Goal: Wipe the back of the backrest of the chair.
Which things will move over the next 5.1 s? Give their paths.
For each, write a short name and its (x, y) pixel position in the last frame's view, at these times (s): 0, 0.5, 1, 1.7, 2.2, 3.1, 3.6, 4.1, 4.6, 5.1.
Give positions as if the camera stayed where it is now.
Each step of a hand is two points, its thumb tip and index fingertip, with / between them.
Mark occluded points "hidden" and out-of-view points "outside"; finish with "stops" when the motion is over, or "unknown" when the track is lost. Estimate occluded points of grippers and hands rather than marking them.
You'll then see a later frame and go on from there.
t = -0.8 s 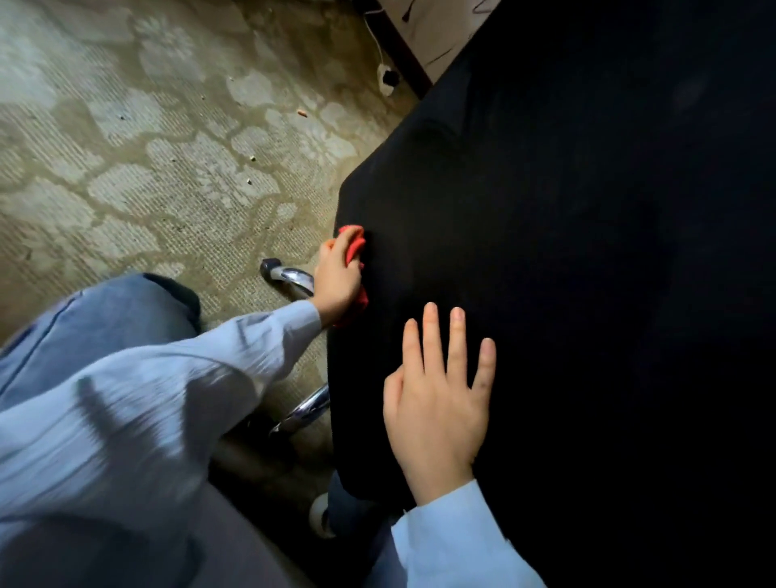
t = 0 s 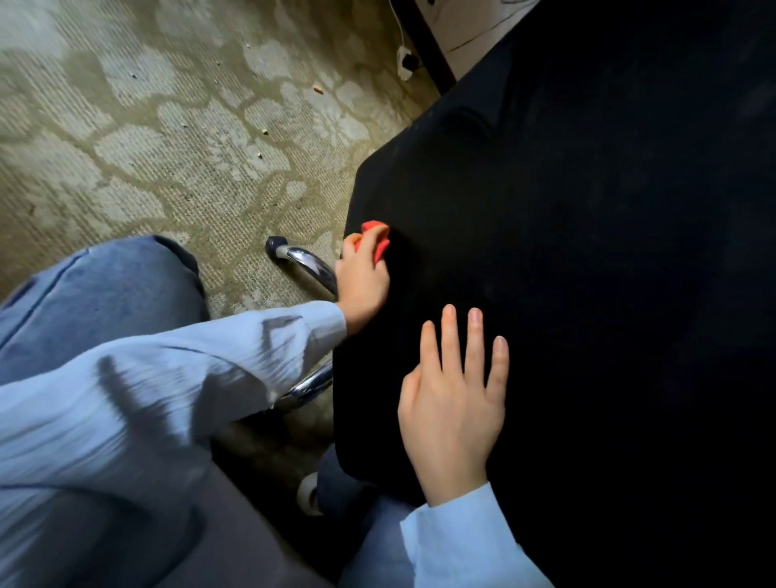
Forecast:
red cloth: (375, 242) (421, 255) (378, 234) (396, 274) (333, 293) (342, 316) (389, 345) (343, 343) (412, 338) (389, 142)
black swivel office chair: (564, 285) (571, 299) (563, 298) (555, 287) (554, 287) (567, 298) (572, 297) (589, 283) (627, 285) (551, 239)
left hand: (378, 259)/(385, 230) (419, 290)/(435, 240) (381, 239)/(391, 207) (392, 298)/(407, 256) (337, 304)/(336, 275) (343, 336)/(350, 297) (398, 368)/(409, 318) (349, 361)/(355, 323) (430, 365)/(440, 303) (409, 186)/(404, 115)
right hand: (427, 363)/(441, 322) (439, 406)/(453, 358) (420, 417)/(435, 365) (421, 414)/(444, 358) (435, 406)/(450, 363) (403, 424)/(417, 376) (447, 472)/(449, 431) (422, 425)/(430, 395) (457, 387)/(452, 347) (429, 328)/(423, 254)

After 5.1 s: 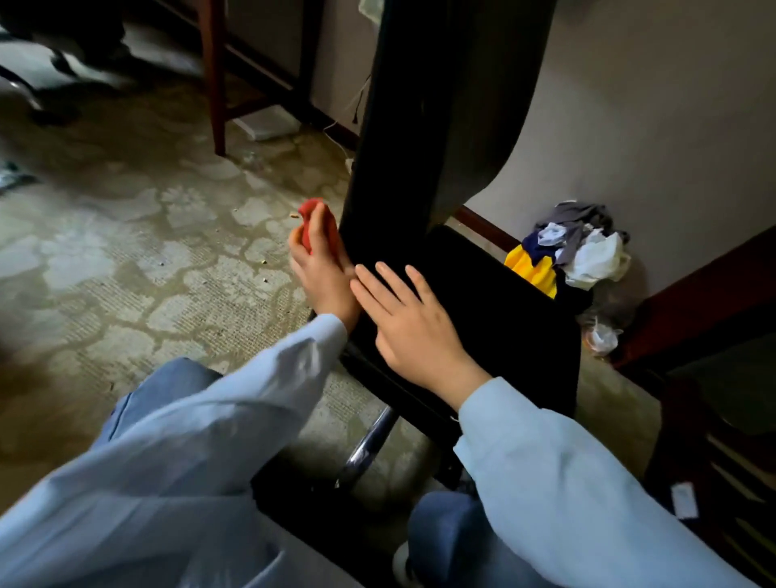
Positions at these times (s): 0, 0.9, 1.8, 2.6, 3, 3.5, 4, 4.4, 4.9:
red cloth: (315, 225) (406, 376) (400, 340) (463, 356) (526, 467) (464, 462) (547, 477) (709, 580) outside
black swivel office chair: (443, 236) (462, 291) (493, 308) (492, 310) (493, 309) (500, 312) (511, 304) stops
left hand: (340, 245)/(317, 206) (416, 394)/(435, 376) (417, 357)/(424, 338) (478, 368)/(484, 348) (553, 492)/(560, 482) (467, 491)/(499, 487) (569, 465)/(563, 442) (714, 571)/(703, 551) outside
right hand: (391, 332)/(366, 284) (426, 457)/(446, 384) (490, 446)/(516, 413) (514, 469)/(539, 440) (555, 494)/(568, 462) (523, 495)/(541, 469) (553, 478)/(553, 461) (721, 576)/(711, 567) outside

